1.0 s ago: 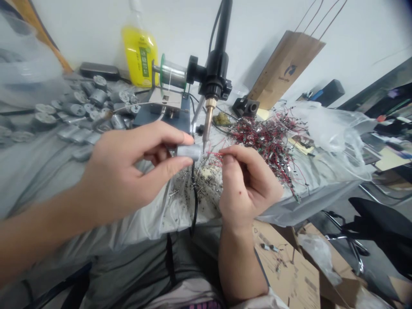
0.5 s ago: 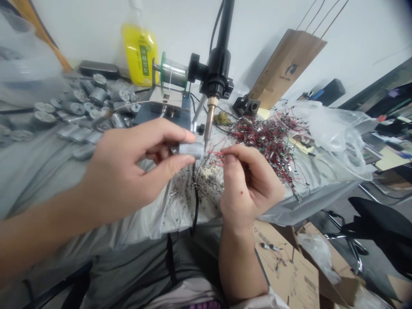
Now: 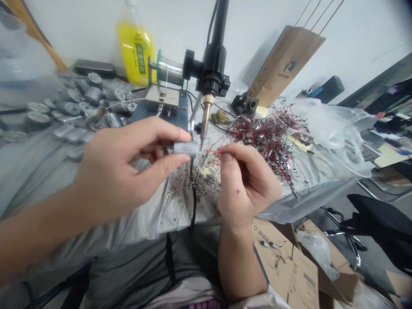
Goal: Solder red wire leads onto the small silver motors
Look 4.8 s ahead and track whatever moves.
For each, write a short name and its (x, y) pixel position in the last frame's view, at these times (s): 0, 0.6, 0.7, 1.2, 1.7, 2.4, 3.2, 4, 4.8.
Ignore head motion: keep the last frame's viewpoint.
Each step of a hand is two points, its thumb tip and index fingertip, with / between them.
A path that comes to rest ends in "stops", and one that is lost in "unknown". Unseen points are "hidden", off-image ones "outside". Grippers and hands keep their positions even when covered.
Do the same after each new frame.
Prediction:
small silver motor: (186, 149) (186, 150) (186, 149) (185, 149) (185, 149) (184, 150) (185, 151) (183, 152) (178, 162)
red wire lead: (212, 152) (211, 152) (211, 151) (210, 151) (209, 152) (209, 153) (209, 153) (208, 154) (199, 166)
left hand: (183, 154)/(187, 144) (181, 154)/(187, 143) (180, 153)/(187, 143) (178, 152)/(185, 142) (179, 153)/(186, 142) (179, 153)/(185, 142) (182, 153)/(184, 141) (185, 156)/(183, 146) (176, 165)/(182, 157)
right hand: (228, 154)/(218, 152) (227, 154)/(217, 153) (227, 154)/(216, 153) (225, 155)/(214, 154) (224, 156)/(213, 155) (224, 156)/(213, 156) (225, 156)/(213, 155) (223, 155)/(211, 157) (235, 179)/(235, 158)

